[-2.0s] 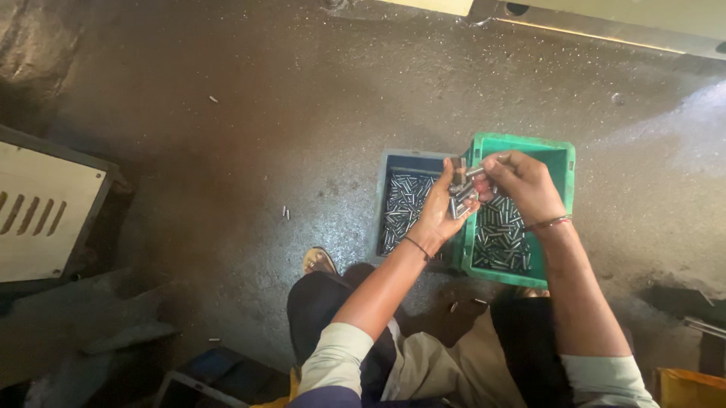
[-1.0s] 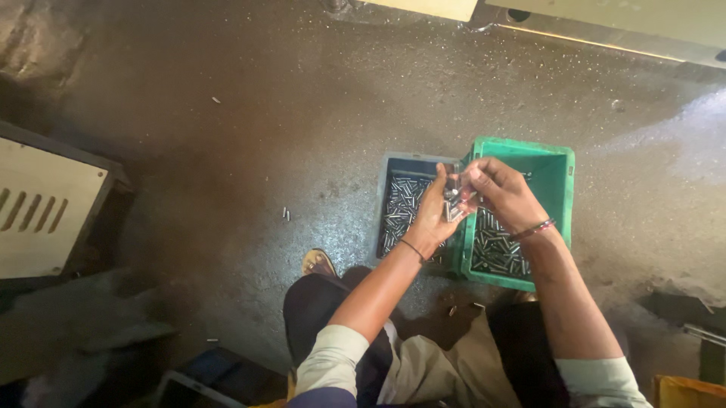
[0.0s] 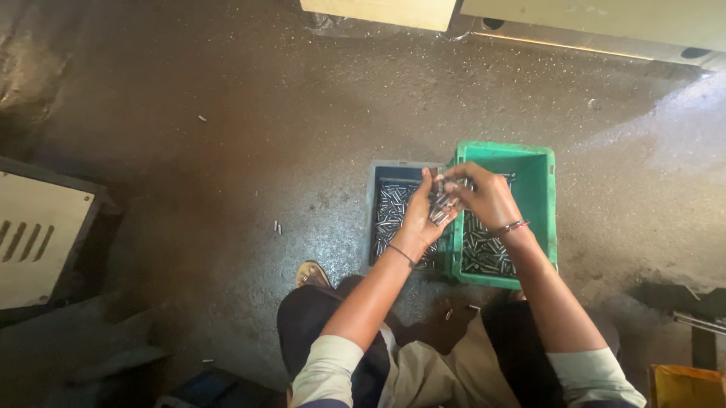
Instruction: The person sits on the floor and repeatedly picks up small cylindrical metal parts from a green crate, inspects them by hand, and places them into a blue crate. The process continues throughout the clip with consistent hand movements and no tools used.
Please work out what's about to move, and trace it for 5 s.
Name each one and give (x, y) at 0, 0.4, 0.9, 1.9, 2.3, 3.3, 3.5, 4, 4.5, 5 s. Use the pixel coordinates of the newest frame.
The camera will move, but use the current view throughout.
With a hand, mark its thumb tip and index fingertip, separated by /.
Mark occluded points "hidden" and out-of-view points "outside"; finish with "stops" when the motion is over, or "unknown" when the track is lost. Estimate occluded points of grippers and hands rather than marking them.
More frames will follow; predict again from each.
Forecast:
small flat metal gauge: (438, 178) (441, 177) (442, 178) (429, 175) (433, 176) (423, 176) (422, 175) (426, 179) (429, 181) (422, 179)
handful of small metal pins: (442, 209) (442, 207) (440, 209) (433, 203) (438, 201) (421, 191) (422, 193) (437, 203) (435, 205) (425, 198)
left hand: (424, 170)/(443, 182) (426, 165)/(447, 179) (426, 167)/(450, 177) (414, 166)/(436, 173) (415, 164)/(444, 174) (395, 163)/(419, 168) (392, 167)/(414, 173) (410, 164)/(438, 176) (415, 164)/(442, 176) (403, 167)/(433, 176)
right hand: (450, 188)/(450, 177) (451, 186)/(450, 175) (451, 185)/(447, 177) (439, 187)/(443, 177) (457, 177)/(453, 169) (430, 201)/(438, 191) (426, 209)/(436, 190) (445, 181)/(435, 179) (437, 183)/(436, 180) (425, 204)/(433, 192)

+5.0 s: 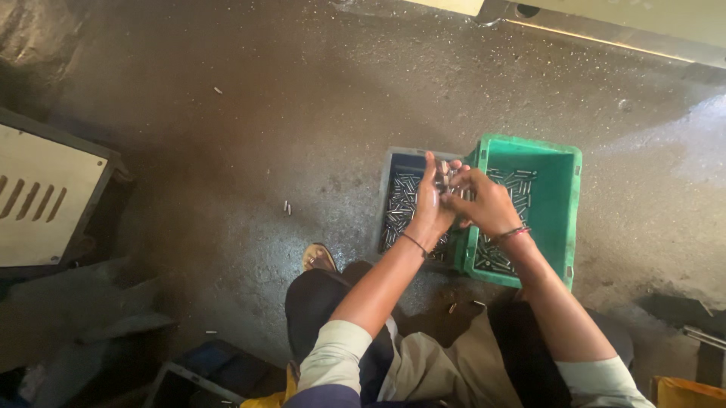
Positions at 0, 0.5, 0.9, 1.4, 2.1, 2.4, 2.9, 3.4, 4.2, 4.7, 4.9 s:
small flat metal gauge: (442, 171) (449, 172) (457, 171) (441, 166) (454, 171) (454, 170) (446, 168) (446, 165) (454, 168) (411, 154) (419, 155)
handful of small metal pins: (445, 192) (455, 199) (459, 197) (447, 189) (455, 197) (455, 195) (450, 194) (452, 189) (456, 194) (423, 173) (430, 175)
left hand: (425, 157)/(454, 169) (433, 154)/(455, 169) (439, 154)/(468, 169) (422, 151)/(454, 161) (437, 155)/(466, 168) (437, 154)/(468, 166) (429, 154)/(466, 159) (430, 150)/(464, 157) (438, 152)/(469, 159) (392, 146)/(414, 146) (401, 148)/(430, 148)
right hand: (445, 198)/(454, 185) (465, 176)/(461, 168) (475, 165)/(462, 168) (460, 182)/(467, 179) (465, 172)/(459, 168) (474, 168)/(463, 174) (454, 182)/(461, 166) (469, 177)/(471, 170) (469, 176)/(466, 169) (461, 182)/(451, 181) (449, 191)/(455, 174)

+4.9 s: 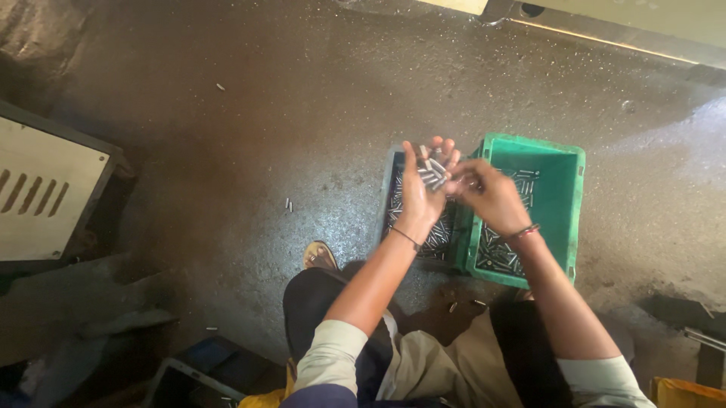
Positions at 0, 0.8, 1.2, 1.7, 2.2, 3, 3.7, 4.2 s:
small flat metal gauge: (423, 154) (458, 170) (462, 170) (461, 169) (464, 172) (454, 167) (460, 171) (451, 166)
handful of small metal pins: (433, 175) (459, 191) (460, 192) (462, 194) (462, 194) (457, 188) (460, 190) (454, 183)
left hand: (405, 147)/(434, 148) (442, 153)/(471, 166) (448, 154)/(474, 163) (448, 157)/(479, 165) (452, 158)/(479, 167) (438, 156)/(474, 157) (447, 156)/(479, 161) (434, 150)/(475, 147)
right hand: (452, 191)/(458, 173) (471, 172)/(470, 169) (463, 177)/(466, 173) (466, 179)/(469, 174) (467, 181)/(466, 179) (467, 176)/(474, 168) (470, 179)/(469, 170) (470, 184)/(475, 171)

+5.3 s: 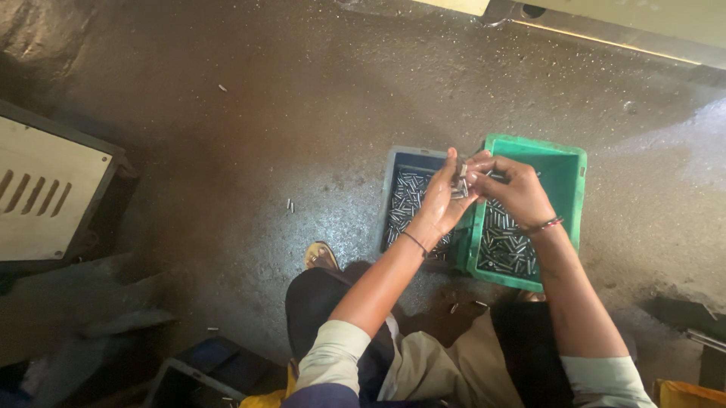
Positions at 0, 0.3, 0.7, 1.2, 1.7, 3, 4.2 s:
small flat metal gauge: (462, 170) (454, 165) (455, 167) (458, 168) (445, 166) (446, 162) (450, 170)
handful of small metal pins: (461, 189) (455, 184) (454, 187) (458, 191) (451, 184) (445, 185) (462, 181)
left hand: (449, 154)/(484, 159) (439, 154)/(477, 156) (439, 150)/(478, 146) (444, 151)/(483, 151) (431, 149)/(472, 150) (426, 150)/(461, 152) (436, 152)/(459, 169)
right hand: (472, 178)/(469, 172) (486, 167)/(471, 178) (465, 182)/(471, 172) (471, 176)/(470, 172) (496, 155)/(476, 172) (450, 199)/(449, 174) (472, 176)/(470, 163)

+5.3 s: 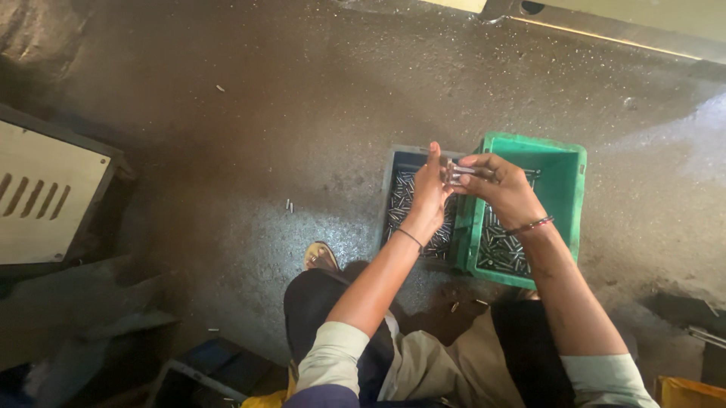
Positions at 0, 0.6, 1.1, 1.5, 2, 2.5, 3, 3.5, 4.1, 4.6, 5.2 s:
small flat metal gauge: (446, 169) (455, 171) (450, 170) (455, 168) (422, 160) (443, 174) (452, 174) (447, 171) (439, 165) (441, 166) (453, 156)
handful of small metal pins: hidden hidden hidden hidden hidden hidden hidden hidden hidden (507, 205) (517, 172)
left hand: (433, 147)/(446, 166) (444, 150)/(453, 173) (439, 144)/(451, 167) (446, 146)/(454, 171) (401, 146)/(420, 157) (425, 155)/(440, 172) (438, 155)/(452, 172) (430, 156)/(446, 172) (422, 152)/(440, 166) (425, 154)/(442, 167) (432, 162)/(449, 160)
right hand: (465, 179)/(463, 164) (464, 177)/(469, 167) (461, 182)/(458, 172) (462, 180)/(458, 175) (476, 185)/(472, 169) (480, 168)/(486, 150) (467, 214)/(477, 194) (478, 248)/(482, 223) (464, 231)/(476, 221) (513, 187)/(509, 190) (544, 156)/(535, 157)

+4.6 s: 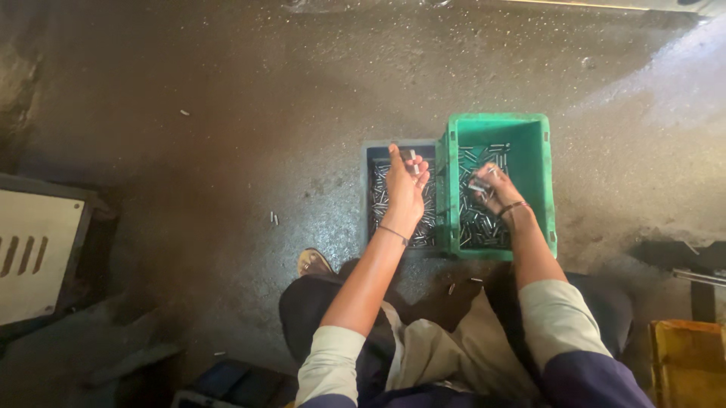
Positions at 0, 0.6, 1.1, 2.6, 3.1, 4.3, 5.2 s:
small flat metal gauge: (410, 160) (419, 148) (410, 152) (436, 161) (419, 162) (434, 166) (426, 160)
handful of small metal pins: (481, 186) (483, 154) (423, 182) (435, 189) (424, 188) (434, 189) (430, 185)
left hand: (392, 150)/(411, 161) (399, 158)/(416, 152) (400, 159)/(419, 155) (417, 151)/(443, 159) (401, 154)/(421, 167) (417, 151)/(447, 159) (409, 149)/(438, 158)
right hand: (484, 168)/(481, 171) (505, 135)/(497, 138) (431, 156)/(422, 156) (445, 161)/(443, 158) (471, 154)/(473, 154) (447, 161)/(442, 162) (444, 164)/(438, 155)

